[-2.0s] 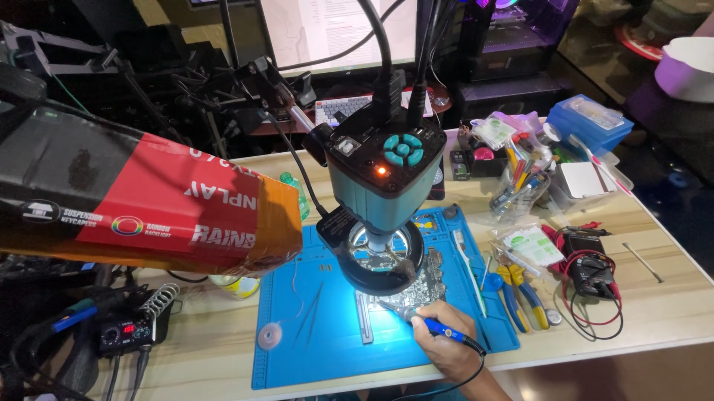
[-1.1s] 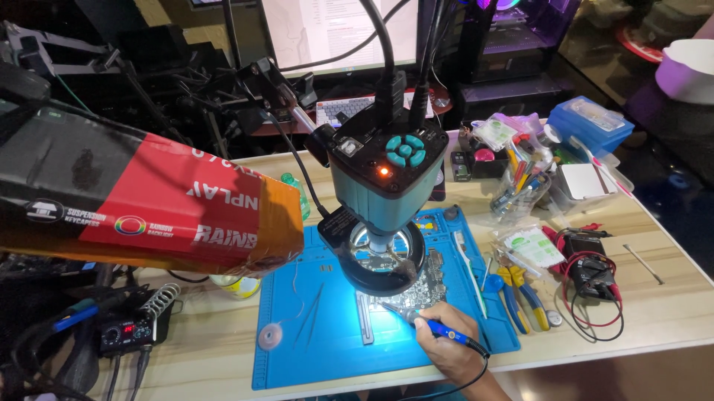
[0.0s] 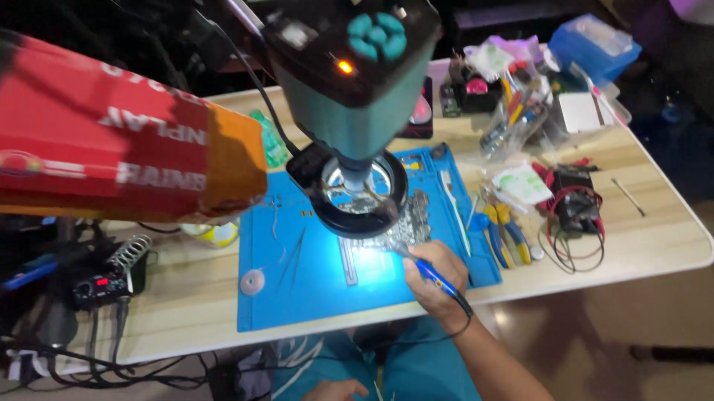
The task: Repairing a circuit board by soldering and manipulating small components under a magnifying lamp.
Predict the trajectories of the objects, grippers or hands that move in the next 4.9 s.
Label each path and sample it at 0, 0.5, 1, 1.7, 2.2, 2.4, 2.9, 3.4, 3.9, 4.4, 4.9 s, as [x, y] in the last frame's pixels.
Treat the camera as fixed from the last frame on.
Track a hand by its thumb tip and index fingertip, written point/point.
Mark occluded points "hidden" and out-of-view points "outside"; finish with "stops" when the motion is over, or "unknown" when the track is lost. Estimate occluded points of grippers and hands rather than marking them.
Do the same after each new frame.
blue-handled soldering iron: [427, 271] [423, 281] [419, 285] [418, 279] [412, 279] [412, 279] [411, 277] [412, 278] [417, 277] [423, 272] [420, 272]
desoldering wick spool with copper braid: [252, 282] [252, 282] [252, 282] hidden hidden hidden hidden hidden [248, 301] [248, 300] [260, 295]
left hand: [364, 398]/[364, 386] [390, 400]/[397, 385] [327, 348]/[334, 333] [272, 267]/[265, 261] [268, 271]/[260, 274] [280, 243]/[266, 240] [275, 232]/[270, 235] [269, 232]/[265, 236] [322, 260]/[324, 265] [327, 264]/[333, 260] [335, 255]/[343, 245]
right hand: [407, 259]/[411, 252] [407, 262]/[408, 255] [398, 266]/[399, 258] [398, 260]/[397, 250] [393, 264]/[392, 253] [392, 264]/[391, 253] [393, 265]/[391, 253] [394, 264]/[392, 253] [399, 264]/[394, 253] [406, 258]/[401, 247] [404, 260]/[398, 249]

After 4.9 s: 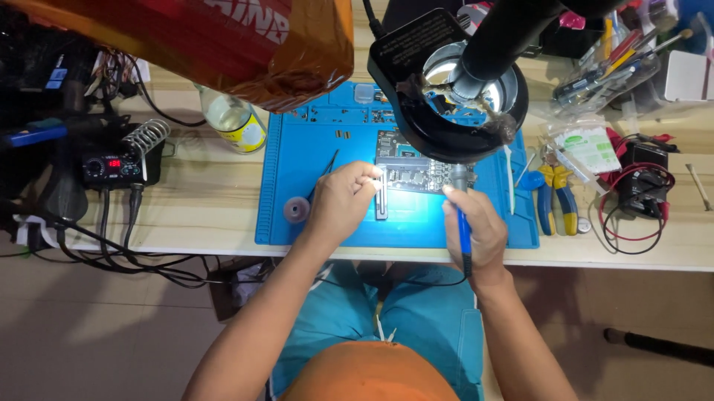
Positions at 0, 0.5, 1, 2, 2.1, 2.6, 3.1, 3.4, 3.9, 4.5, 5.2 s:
blue-handled soldering iron: [463, 221] [474, 210] [475, 207] [479, 173] [479, 173] [481, 197] [476, 217] [468, 228] [467, 233] [461, 238] [462, 248]
graphics card circuit board: [423, 165] [423, 165] [423, 165] [426, 168] [426, 169] [422, 182] [420, 188] [419, 190] [418, 192] [419, 198] [422, 200]
narrow black metal heatsink bar: [382, 194] [382, 194] [382, 194] [376, 193] [375, 193] [361, 176] [359, 165] [365, 158] stops
left hand: [369, 185]/[379, 177] [367, 189]/[375, 178] [358, 193]/[365, 188] [382, 221]/[372, 199] [378, 219]/[370, 199] [352, 196]/[351, 183] [347, 178]/[347, 167] [347, 171]/[349, 161] [351, 168]/[350, 157] [396, 249]/[388, 234] [404, 252]/[398, 242]
right hand: [447, 204]/[444, 191] [460, 201]/[470, 174] [458, 204]/[473, 175] [444, 201]/[466, 139] [445, 203]/[469, 138] [446, 221]/[472, 166] [443, 232]/[461, 195] [440, 237]/[454, 207] [442, 236]/[453, 211] [446, 237]/[449, 210] [445, 247]/[450, 224]

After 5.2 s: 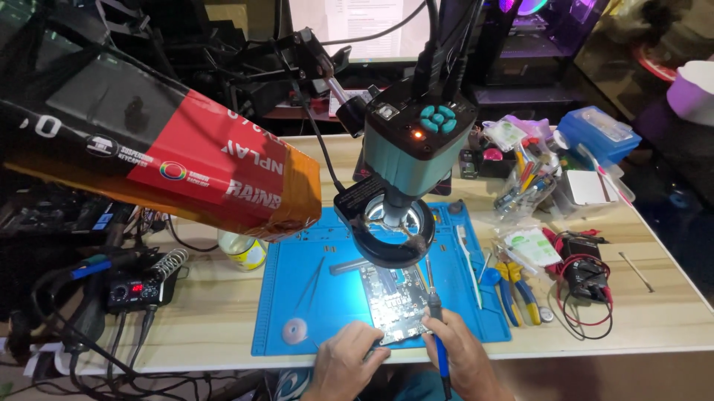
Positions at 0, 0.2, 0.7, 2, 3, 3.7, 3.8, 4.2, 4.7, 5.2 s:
blue-handled soldering iron: [438, 341] [441, 345] [443, 350] [445, 344] [445, 344] [445, 345] [445, 344] [422, 333] [402, 324] [400, 320]
narrow black metal heatsink bar: [349, 266] [349, 266] [349, 266] [357, 270] [354, 270] [335, 251] [331, 249] stops
desoldering wick spool with copper braid: [295, 330] [295, 330] [295, 330] [295, 330] [295, 330] [295, 330] [298, 323] [310, 303] [303, 307] [305, 313]
left hand: [387, 350]/[379, 339] [386, 348]/[380, 345] [388, 353]/[381, 352] [349, 274]/[354, 259] [350, 275]/[353, 265] [336, 260]/[331, 248] [333, 260]/[326, 243] [364, 306]/[373, 302] [371, 316]/[381, 315] [361, 305]/[359, 311]
right hand: [425, 342]/[423, 318] [425, 347]/[425, 324] [427, 352]/[428, 329] [427, 343]/[429, 328] [426, 345]/[429, 330] [427, 345]/[430, 330] [428, 345]/[430, 330] [398, 328]/[407, 312] [380, 309]/[388, 305] [386, 306]/[388, 302]

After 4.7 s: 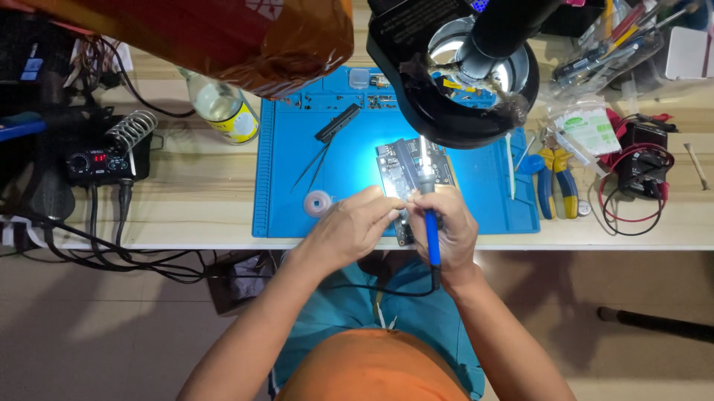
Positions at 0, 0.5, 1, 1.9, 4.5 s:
blue-handled soldering iron: [431, 221] [428, 215] [456, 218] [342, 248] [67, 173]
left hand: [393, 209]/[403, 209] [379, 195]/[375, 202] [361, 167]/[364, 172] [298, 249]/[292, 221] [85, 189]/[67, 193]
right hand: [404, 202]/[415, 199] [411, 199]/[415, 195] [439, 211]/[445, 185] [357, 257]/[337, 231] [537, 219]/[557, 202]

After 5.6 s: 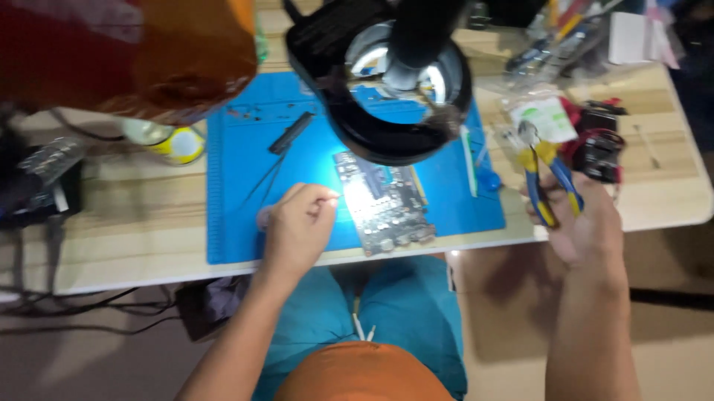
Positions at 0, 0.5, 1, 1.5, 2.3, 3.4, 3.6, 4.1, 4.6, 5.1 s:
yellow and blue cutting pliers: [544, 169] [527, 170] [542, 157] [513, 161] [536, 165] [357, 270] [356, 270] [357, 271] [394, 275] [530, 186]
left hand: [328, 202]/[338, 201] [337, 209]/[336, 209] [338, 211]/[336, 212] [336, 211]/[333, 211] [332, 211]/[333, 218] [332, 231]/[329, 246] [332, 230]/[327, 247] [333, 233]/[330, 246] [328, 236]/[324, 250] [246, 270]/[231, 248]
right hand: [567, 181]/[551, 187] [524, 184]/[515, 191] [520, 179]/[524, 182] [494, 174]/[511, 170] [521, 175]/[541, 179] [359, 298]/[350, 288] [357, 298]/[348, 291] [359, 299]/[357, 307] [389, 302]/[396, 313] [516, 204]/[533, 197]

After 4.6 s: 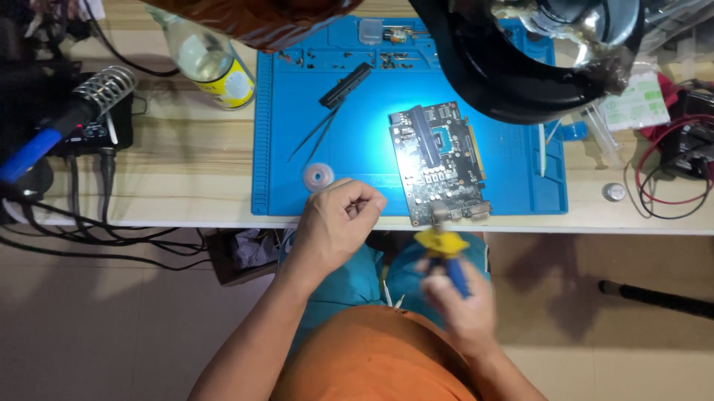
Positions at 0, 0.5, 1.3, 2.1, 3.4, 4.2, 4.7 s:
blue-handled soldering iron: [47, 139] [47, 139] outside [456, 306] [481, 298] [444, 236] [464, 199]
yellow and blue cutting pliers: [445, 251] [603, 174] [607, 159] [610, 170] stops
left hand: [377, 202]/[371, 215] [300, 227]/[289, 202] outside [435, 379]/[440, 356] [374, 220]/[373, 229] [405, 217]/[401, 217] [380, 168]/[380, 171]
right hand: [431, 277]/[436, 289] [580, 192]/[601, 185] [582, 178]/[615, 173] [426, 289]/[459, 277] [463, 291]/[476, 273] [422, 219]/[422, 204] [450, 178]/[449, 168]

